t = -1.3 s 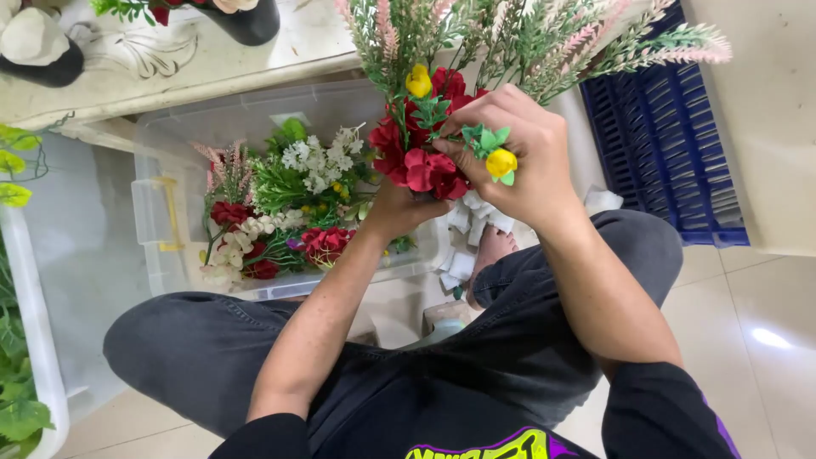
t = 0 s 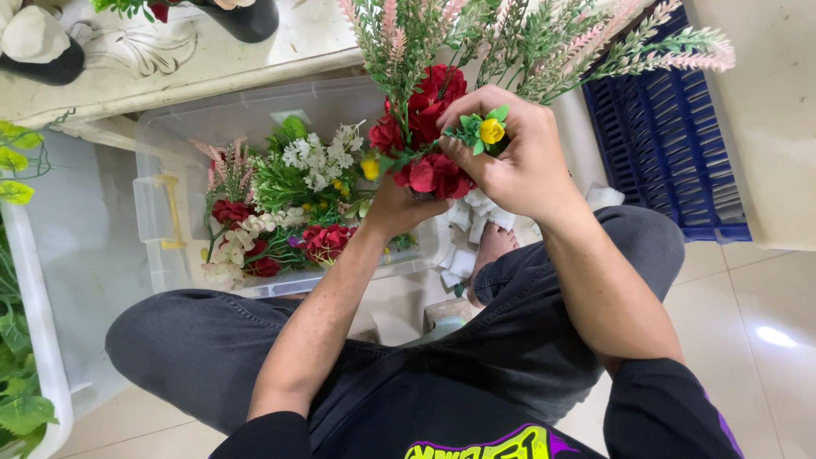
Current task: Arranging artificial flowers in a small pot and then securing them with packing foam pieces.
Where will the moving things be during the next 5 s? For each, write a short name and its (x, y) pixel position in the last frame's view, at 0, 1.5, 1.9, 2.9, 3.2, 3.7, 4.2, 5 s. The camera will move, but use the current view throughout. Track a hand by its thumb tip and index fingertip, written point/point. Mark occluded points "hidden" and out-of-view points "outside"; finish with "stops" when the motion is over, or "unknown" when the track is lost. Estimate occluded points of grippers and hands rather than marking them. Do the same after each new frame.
black pot with red flowers and pink-green sprays: (423, 158) (425, 159) (428, 159) (431, 157) (425, 150) (428, 157) (439, 161) (443, 162)
sprig with two yellow buds: (433, 147) (430, 157) (432, 152) (426, 148) (411, 148) (436, 132) (452, 124) (448, 112)
left hand: (449, 203)/(441, 190) (450, 203)/(439, 190) (451, 205)/(442, 187) (448, 208)/(445, 160) (446, 202)/(439, 152) (447, 205)/(446, 152) (454, 214)/(458, 167) (455, 216)/(458, 150)
right hand: (442, 137)/(441, 128) (451, 150)/(438, 138) (455, 146)/(437, 128) (461, 159)/(453, 117) (472, 185)/(438, 108) (448, 134)/(456, 98) (467, 120)/(463, 90) (463, 116)/(477, 98)

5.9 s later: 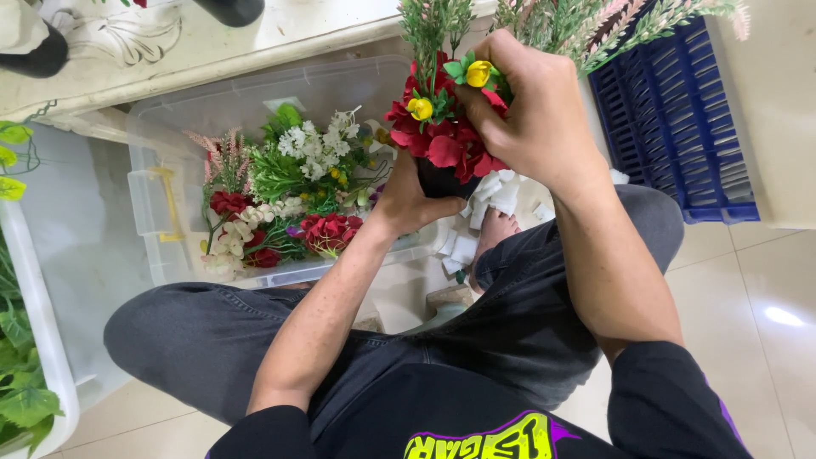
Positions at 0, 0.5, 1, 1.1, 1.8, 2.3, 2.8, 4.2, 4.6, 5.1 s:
black pot with red flowers and pink-green sprays: (445, 148) (443, 148) (443, 148) (445, 148) (444, 151) (441, 148) (435, 145) (409, 121) (384, 95) (372, 115)
sprig with two yellow buds: (447, 94) (423, 95) (422, 96) (423, 97) (422, 110) (423, 112) (423, 110) (403, 111) (353, 106) (345, 137)
small white blossom sprig with green leaves: hidden hidden hidden hidden hidden hidden hidden (554, 115) (573, 71) (485, 83)
left hand: (457, 204)/(453, 133) (456, 203)/(453, 132) (457, 203)/(451, 133) (457, 205)/(456, 138) (457, 205)/(464, 154) (456, 203)/(458, 156) (454, 202)/(454, 150) (437, 185)/(426, 123) (416, 178)/(404, 121) (407, 182)/(397, 134)
right hand: (467, 96)/(478, 69) (460, 119)/(452, 78) (465, 113)/(458, 75) (464, 115)/(460, 75) (453, 126)/(454, 87) (460, 124)/(458, 100) (464, 127)/(452, 111) (507, 121)/(503, 91) (561, 105)/(556, 50) (487, 109)/(517, 88)

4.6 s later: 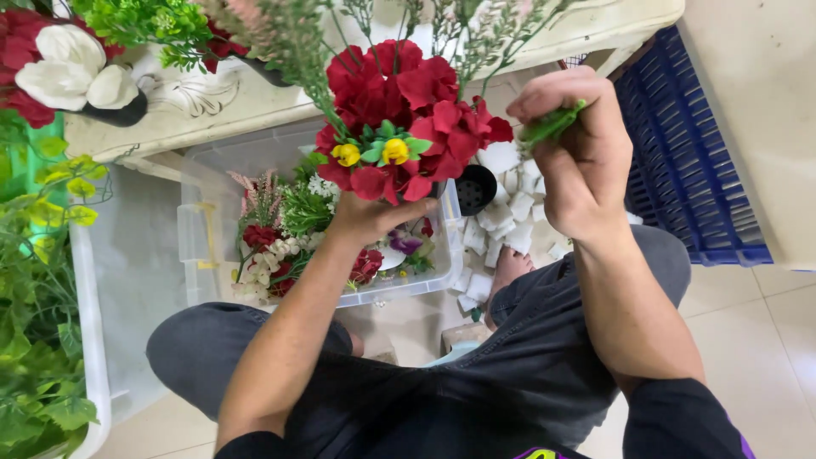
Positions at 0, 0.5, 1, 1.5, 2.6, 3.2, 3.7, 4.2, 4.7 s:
black pot with red flowers and pink-green sprays: (400, 140) (390, 157) (404, 171) (411, 176) (406, 174) (400, 169) (401, 166) (405, 171) (403, 165)
sprig with two yellow buds: (374, 149) (366, 176) (391, 189) (399, 193) (392, 185) (386, 179) (378, 177) (389, 183) (381, 177)
small white blossom sprig with green leaves: (552, 124) (483, 132) (488, 138) (478, 143) (437, 135) (437, 132) (442, 131) stops
left hand: (427, 211)/(417, 162) (418, 215)/(410, 174) (433, 225)/(426, 196) (440, 228)/(432, 186) (438, 233)/(430, 193) (435, 227)/(426, 185) (431, 228)/(423, 187) (434, 231)/(428, 194) (430, 224)/(422, 181)
right hand: (547, 150)/(536, 107) (486, 153)/(509, 136) (481, 140)/(497, 107) (475, 145)/(475, 107) (459, 144)/(452, 133) (462, 152)/(445, 144) (457, 150)/(451, 119) (463, 148)/(459, 138) (464, 141)/(462, 121)

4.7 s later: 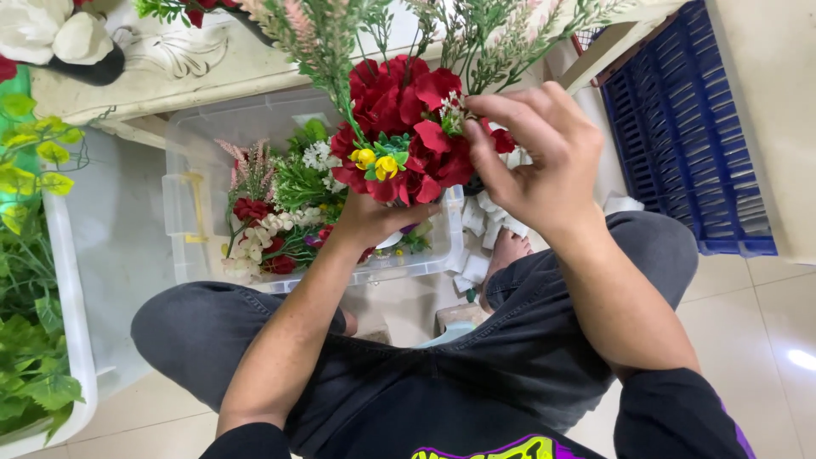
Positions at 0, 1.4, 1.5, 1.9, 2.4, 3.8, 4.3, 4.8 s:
black pot with red flowers and pink-green sprays: (403, 147) outside outside (469, 2) (465, 66) (451, 102) (443, 106) (440, 111)
sprig with two yellow buds: (379, 159) (416, 1) outside (424, 11) (365, 0) hidden (401, 6) (398, 11)
small white blossom sprig with green leaves: (451, 112) outside outside outside (469, 10) (377, 28) (369, 42) (364, 51)
left hand: (430, 212)/(422, 165) (484, 78)/(473, 24) (481, 78)/(471, 30) (469, 75)/(465, 47) (443, 170)/(438, 92) (371, 160)/(353, 156) (379, 137)/(343, 95) (367, 155)/(362, 134)
right hand: (473, 124)/(472, 102) (447, 56)/(462, 36) (446, 52)/(461, 34) (450, 61)/(469, 42) (448, 147)/(560, 12) (423, 165)/(434, 103) (418, 169)/(444, 121) (410, 177)/(430, 121)

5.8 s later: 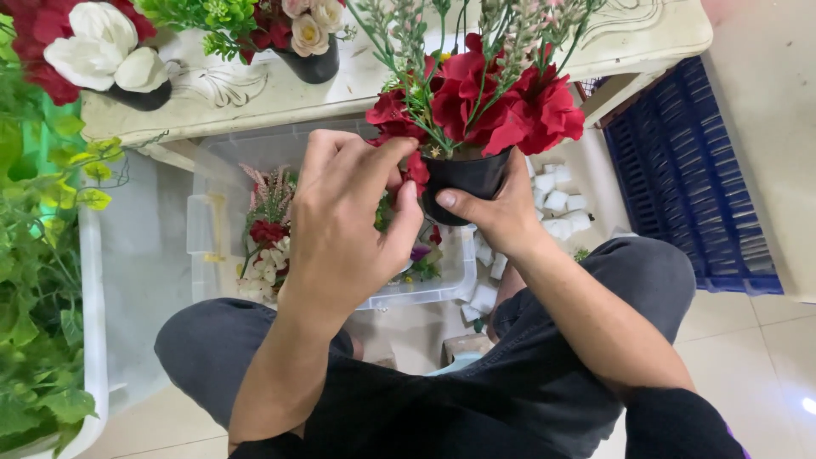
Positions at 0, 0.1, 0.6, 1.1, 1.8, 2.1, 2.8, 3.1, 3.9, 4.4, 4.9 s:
black pot with red flowers and pink-green sprays: (469, 145) (468, 145) (465, 147) (467, 146) (473, 143) (472, 147) (471, 154) (469, 151) (455, 155) (464, 146) (464, 144)
sprig with two yellow buds: (441, 57) (440, 59) (432, 62) (433, 60) hidden hidden hidden hidden (403, 88) (417, 73) (418, 73)
small white blossom sprig with green leaves: (408, 92) (407, 92) (402, 99) (404, 94) (412, 77) (408, 92) (401, 108) (395, 102) (391, 102) stops
left hand: (407, 189)/(416, 142) (407, 190)/(416, 149) (411, 188)/(410, 173) (434, 188)/(431, 165) (419, 175)/(419, 155) (416, 167)/(419, 135) (411, 183)/(410, 168) (425, 199)/(414, 161) (424, 171)/(425, 163) (451, 193)/(447, 193) (461, 207)/(456, 190)
right hand: (448, 200)/(470, 149) (445, 201)/(467, 147) (438, 204)/(452, 153) (443, 203)/(461, 142) (474, 195)/(461, 145) (476, 206)/(457, 138) (487, 222)/(458, 154) (482, 209)/(463, 139) (440, 216)/(449, 158) (454, 205)/(461, 150) (451, 203)/(463, 160)

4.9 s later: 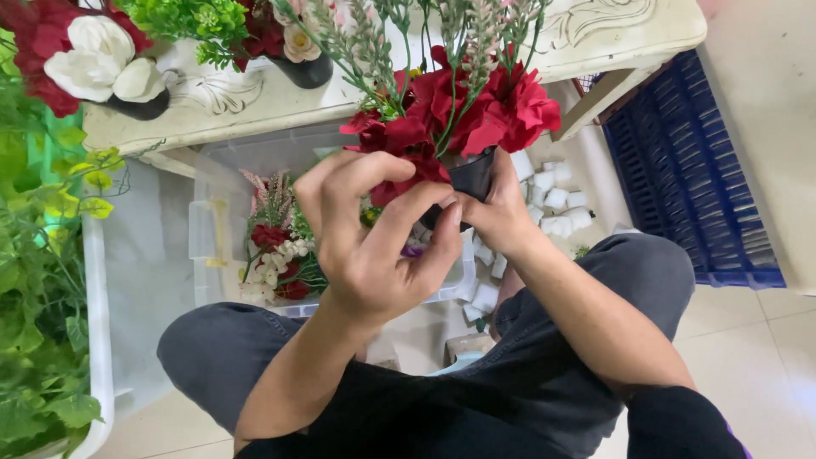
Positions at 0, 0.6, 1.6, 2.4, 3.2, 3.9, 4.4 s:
left hand: (451, 203)/(446, 186) (408, 168)/(406, 145) (452, 179)/(440, 156) (435, 194)/(420, 202) (484, 196)/(434, 142) (487, 189)/(428, 134) (484, 184)/(433, 143)
right hand: (447, 201)/(458, 158) (436, 209)/(448, 151) (426, 199)/(448, 157) (434, 200)/(453, 144) (437, 201)/(460, 148) (479, 189)/(489, 156) (455, 192)/(462, 147)

